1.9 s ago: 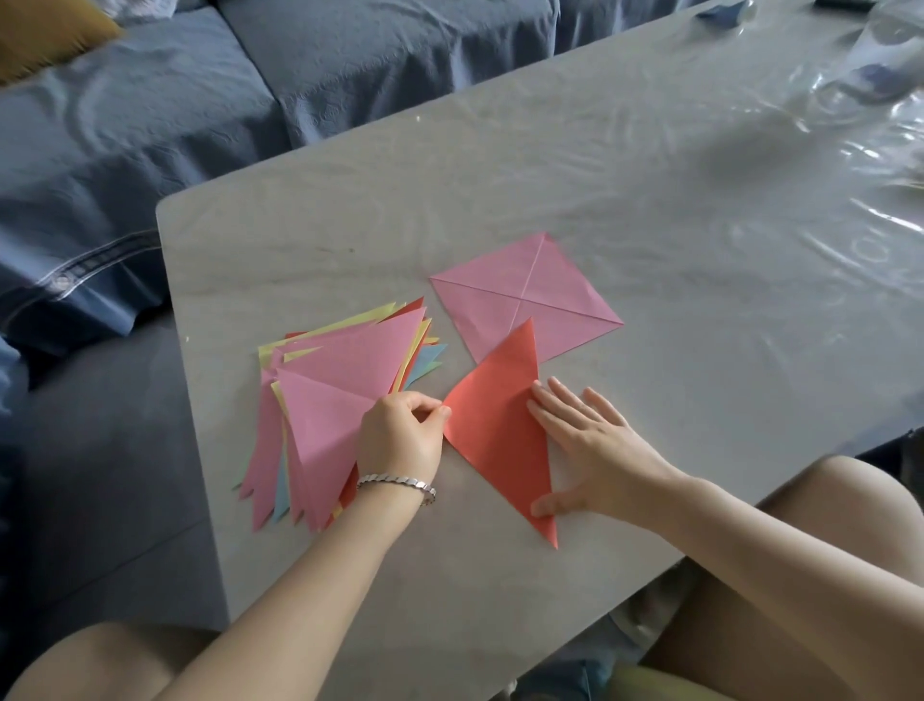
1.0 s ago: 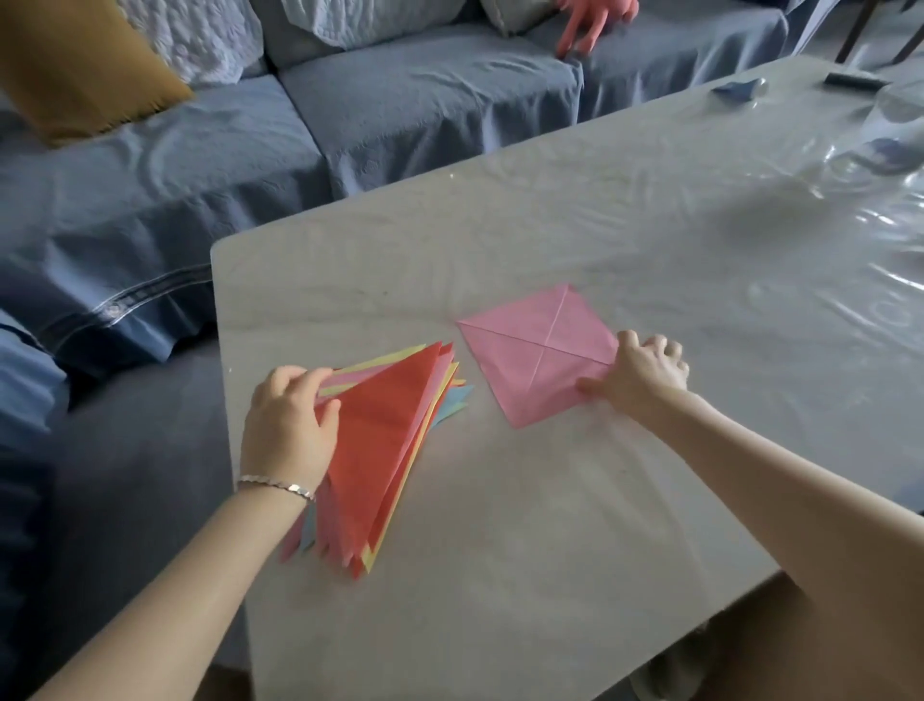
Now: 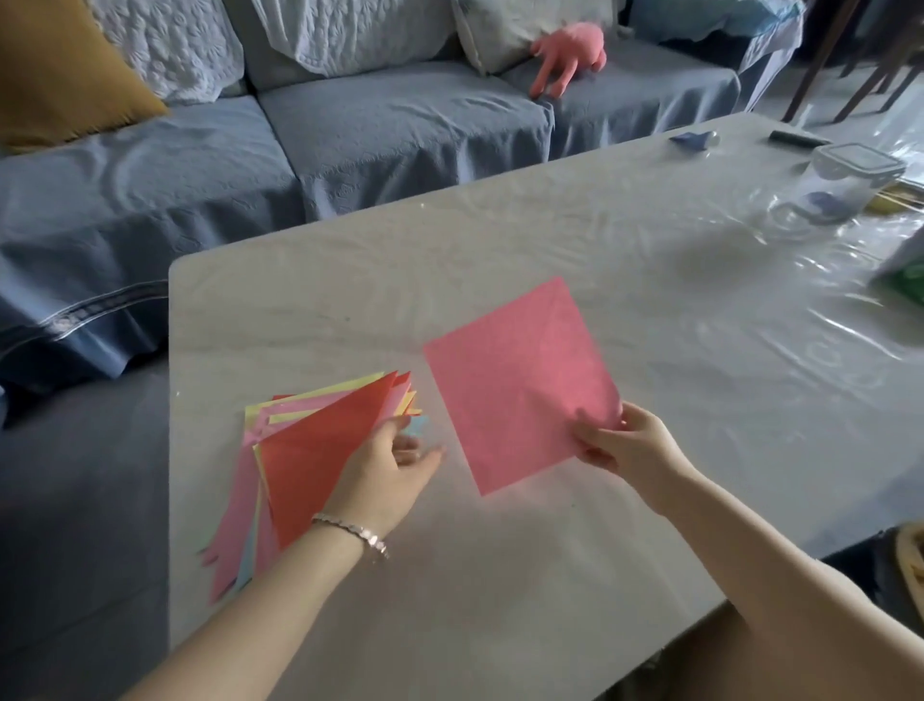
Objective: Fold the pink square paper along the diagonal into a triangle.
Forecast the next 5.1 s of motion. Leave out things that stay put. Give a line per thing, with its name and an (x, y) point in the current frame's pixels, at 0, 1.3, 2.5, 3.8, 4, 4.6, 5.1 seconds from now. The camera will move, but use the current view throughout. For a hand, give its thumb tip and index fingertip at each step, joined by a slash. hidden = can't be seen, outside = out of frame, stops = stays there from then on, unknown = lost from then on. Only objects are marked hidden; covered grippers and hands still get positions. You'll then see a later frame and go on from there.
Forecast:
pink square paper: (523, 383) (452, 477) (493, 537) (496, 546) (486, 584) (476, 497) (478, 495)
left hand: (442, 444)/(423, 416) (371, 421)/(352, 449) (479, 482)/(481, 452) (482, 481)/(495, 466) (493, 490)/(498, 468) (417, 452)/(423, 451) (418, 454)/(420, 455)
right hand: (566, 424)/(572, 413) (560, 500)/(555, 485) (495, 482)/(506, 472) (506, 477)/(511, 451) (494, 504)/(497, 445) (512, 535)/(501, 531) (524, 434)/(522, 403)

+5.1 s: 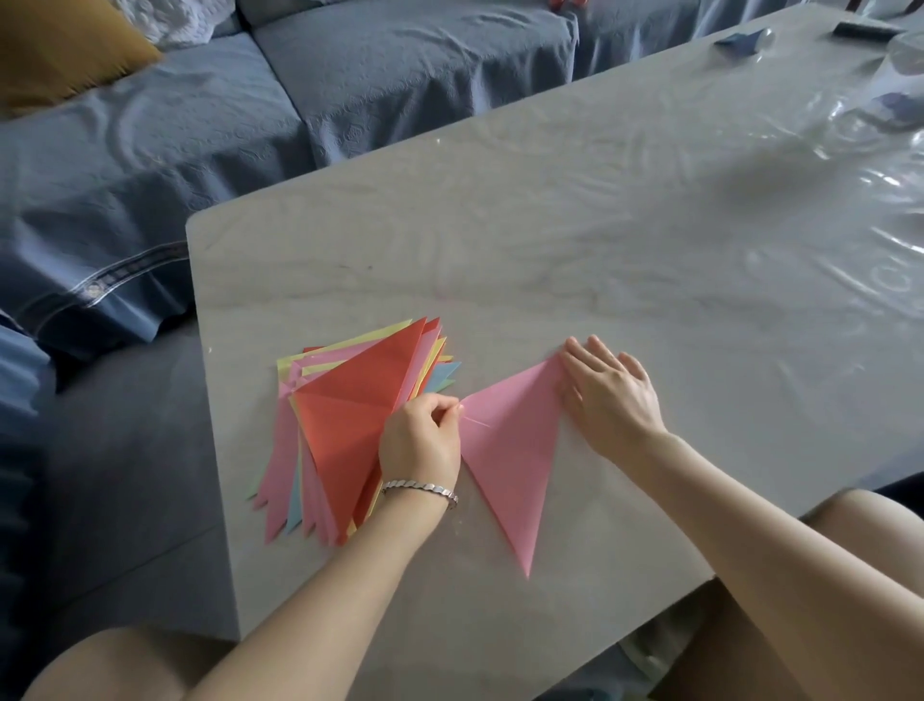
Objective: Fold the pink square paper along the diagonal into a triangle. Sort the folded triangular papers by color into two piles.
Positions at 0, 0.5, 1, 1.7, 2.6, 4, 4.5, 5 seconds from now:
red paper triangle: (351, 412) (351, 412) (351, 412) (351, 412) (351, 412) (362, 383) (521, 420) (516, 405)
pink square paper: (517, 438) (512, 443) (536, 395) (516, 397) (521, 396) (651, 303) stops
left hand: (453, 400)/(455, 401) (451, 403)/(456, 404) (515, 330)/(526, 312) (496, 464)/(470, 434) (392, 446)/(358, 404) (346, 397)/(349, 393) (484, 464)/(501, 464) (506, 496)/(501, 425)
right hand: (560, 377)/(557, 346) (503, 556)/(536, 420) (564, 477)/(550, 400) (564, 452)/(588, 427) (566, 407)/(573, 397) (534, 447)/(521, 424) (605, 429)/(594, 404) (543, 460)/(544, 449)

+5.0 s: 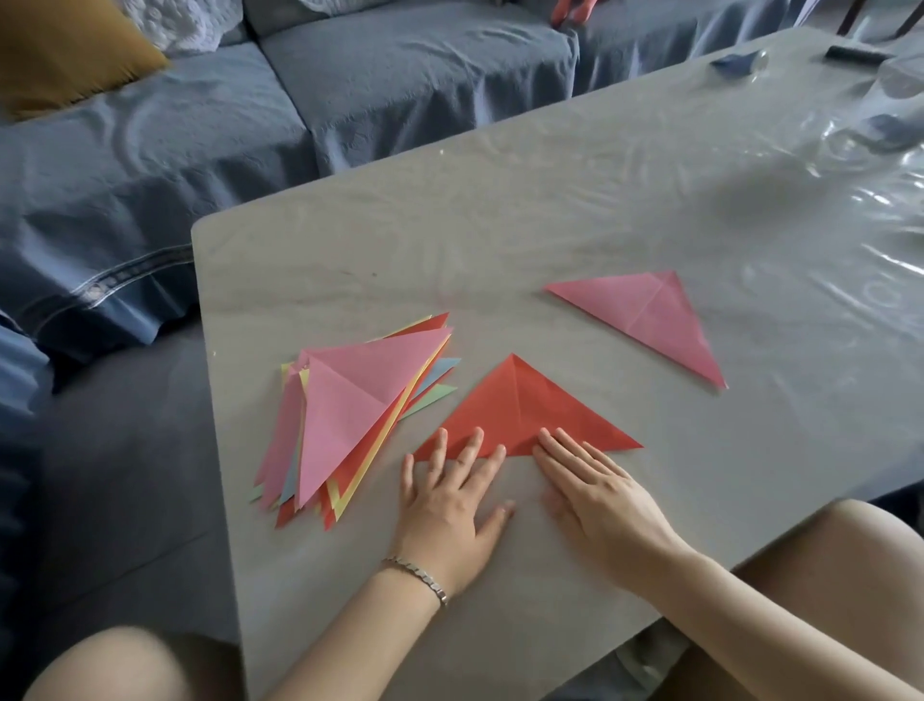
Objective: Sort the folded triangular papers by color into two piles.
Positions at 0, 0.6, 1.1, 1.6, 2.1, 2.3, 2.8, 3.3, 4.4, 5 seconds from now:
red paper triangle: (520, 412) (519, 421) (514, 415) (639, 303) (663, 306) stops
pink paper triangle: (357, 390) (357, 390) (368, 380) (451, 358) (528, 414) (522, 419) (511, 415) (513, 429) (636, 330) (664, 311)
red paper triangle: hidden hidden hidden (376, 380) (376, 380) (376, 380) (376, 380) (376, 380) (376, 380) (532, 416)
left hand: (507, 503)/(503, 432) (452, 482)/(420, 438) (378, 414)/(351, 382) (405, 397)/(410, 382) (481, 441)/(504, 429) (492, 461)/(503, 450) (521, 498)/(499, 462) (468, 499)/(431, 475) (346, 455)/(370, 404) (473, 450)/(491, 438)
right hand: (544, 467)/(544, 457) (608, 429)/(608, 431) (560, 416)/(576, 423) (675, 326)/(688, 282) (655, 343)/(636, 334) (585, 427)/(566, 412) (535, 470)/(533, 456) (610, 463)/(628, 453) (643, 374)/(664, 322) (623, 388)/(614, 376)

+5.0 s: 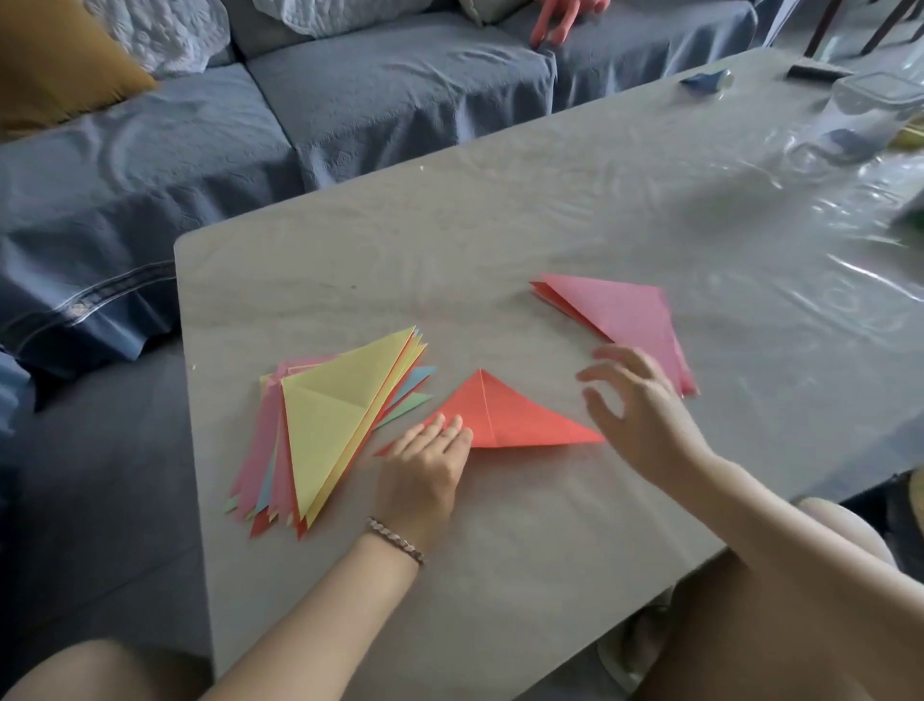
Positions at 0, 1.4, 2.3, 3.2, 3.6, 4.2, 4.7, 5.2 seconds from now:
red paper triangle: (494, 419) (485, 426) (615, 294) (562, 316) stops
yellow paper triangle: (335, 408) (335, 408) (435, 371) (492, 417) (488, 426) (475, 429) (487, 410) (591, 291)
red paper triangle: hidden hidden (326, 408) (326, 408) (326, 408) (326, 408) (337, 391) (345, 386)
left hand: (445, 456)/(465, 444) (410, 483)/(407, 485) (385, 419)/(403, 396) (476, 508)/(473, 457) (454, 495)/(428, 475) (374, 437)/(353, 400) (370, 427)/(338, 393) (351, 421)/(343, 400)
right hand: (591, 393)/(582, 381) (574, 429)/(581, 428) (656, 319)/(672, 294) (492, 480)/(498, 468) (577, 491)/(590, 458) (511, 445)/(540, 385) (558, 426)/(556, 426) (631, 345)/(652, 297)

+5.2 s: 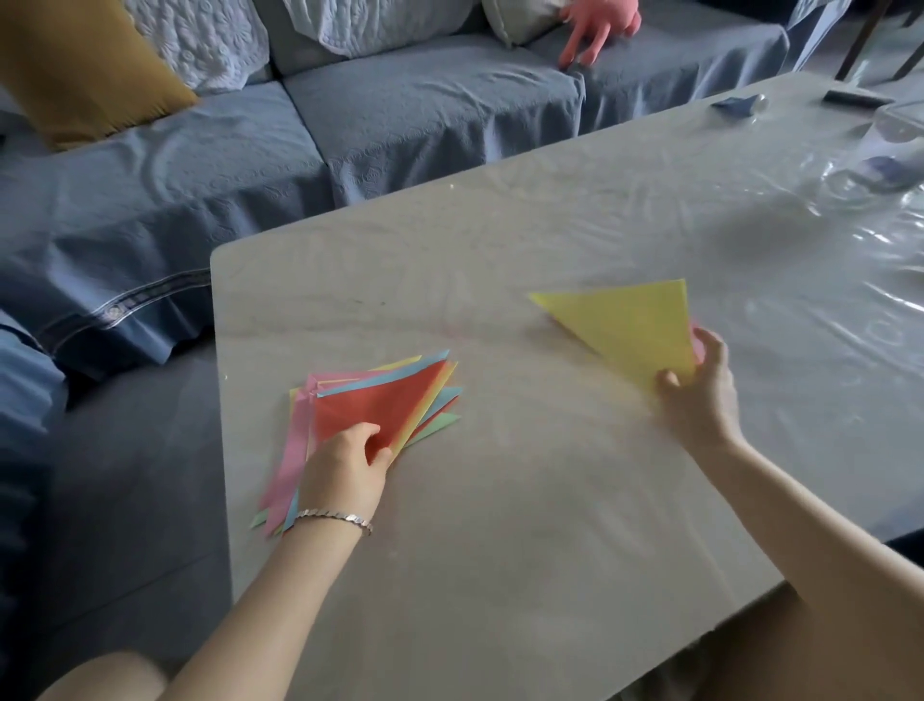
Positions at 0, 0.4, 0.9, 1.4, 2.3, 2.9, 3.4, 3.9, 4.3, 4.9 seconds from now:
yellow paper triangle: (638, 324) (652, 344) stops
red paper triangle: (378, 406) (454, 389) (503, 424) (504, 437) (491, 437) (543, 412) (550, 407) (682, 290) (658, 338) (658, 338)
yellow paper triangle: hidden (366, 424) (366, 424) (366, 424) (366, 424) (379, 418) (407, 414) (487, 376) (557, 429) (533, 439)
left hand: (380, 439)/(372, 417) (428, 439)/(447, 413) (492, 495)/(512, 483) (485, 532)/(468, 445) (389, 474)/(372, 442) (354, 519)/(368, 462) (370, 438)/(383, 428) (418, 420)/(431, 396) (502, 459)/(527, 452) (504, 521)/(497, 484)
right hand: (666, 373)/(689, 325) (633, 376)/(632, 342) (529, 483)/(520, 479) (550, 483)/(562, 470) (522, 451)/(550, 402) (597, 447)/(597, 445) (586, 466)/(617, 421) (702, 357)/(690, 341) (669, 387)/(665, 366) (542, 508)/(557, 483)

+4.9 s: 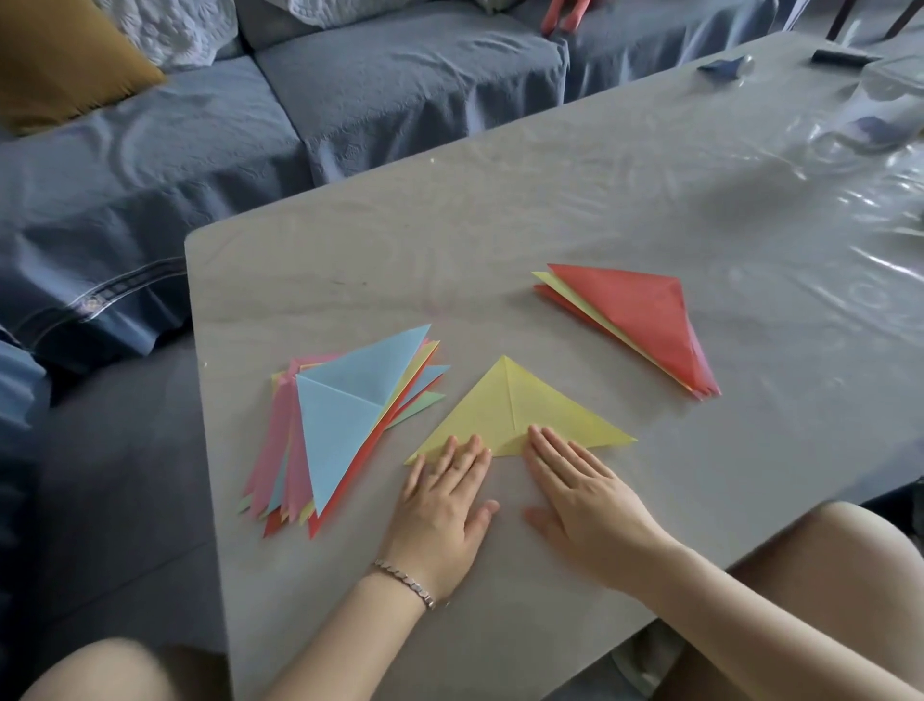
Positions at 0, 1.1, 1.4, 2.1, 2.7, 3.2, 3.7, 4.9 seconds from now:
yellow paper triangle: (513, 412) (496, 419) (506, 422) (582, 278) (689, 284) (666, 292) (651, 303) (651, 303)
blue paper triangle: (346, 403) (355, 378) (349, 387) (453, 360) (486, 368) (486, 376) (519, 413) (482, 415)
left hand: (490, 496)/(484, 460) (371, 426)/(343, 388) (356, 412)/(351, 423) (421, 422)/(431, 406) (442, 420)/(457, 405) (444, 423)/(458, 411) (461, 455)/(486, 452) (411, 471)/(394, 440)
right hand: (528, 481)/(544, 457) (521, 436)/(557, 389) (554, 424)/(566, 420) (604, 284)/(602, 271) (671, 332)/(675, 329) (636, 339)/(709, 306) (577, 395)/(594, 349) (538, 421)/(548, 373)

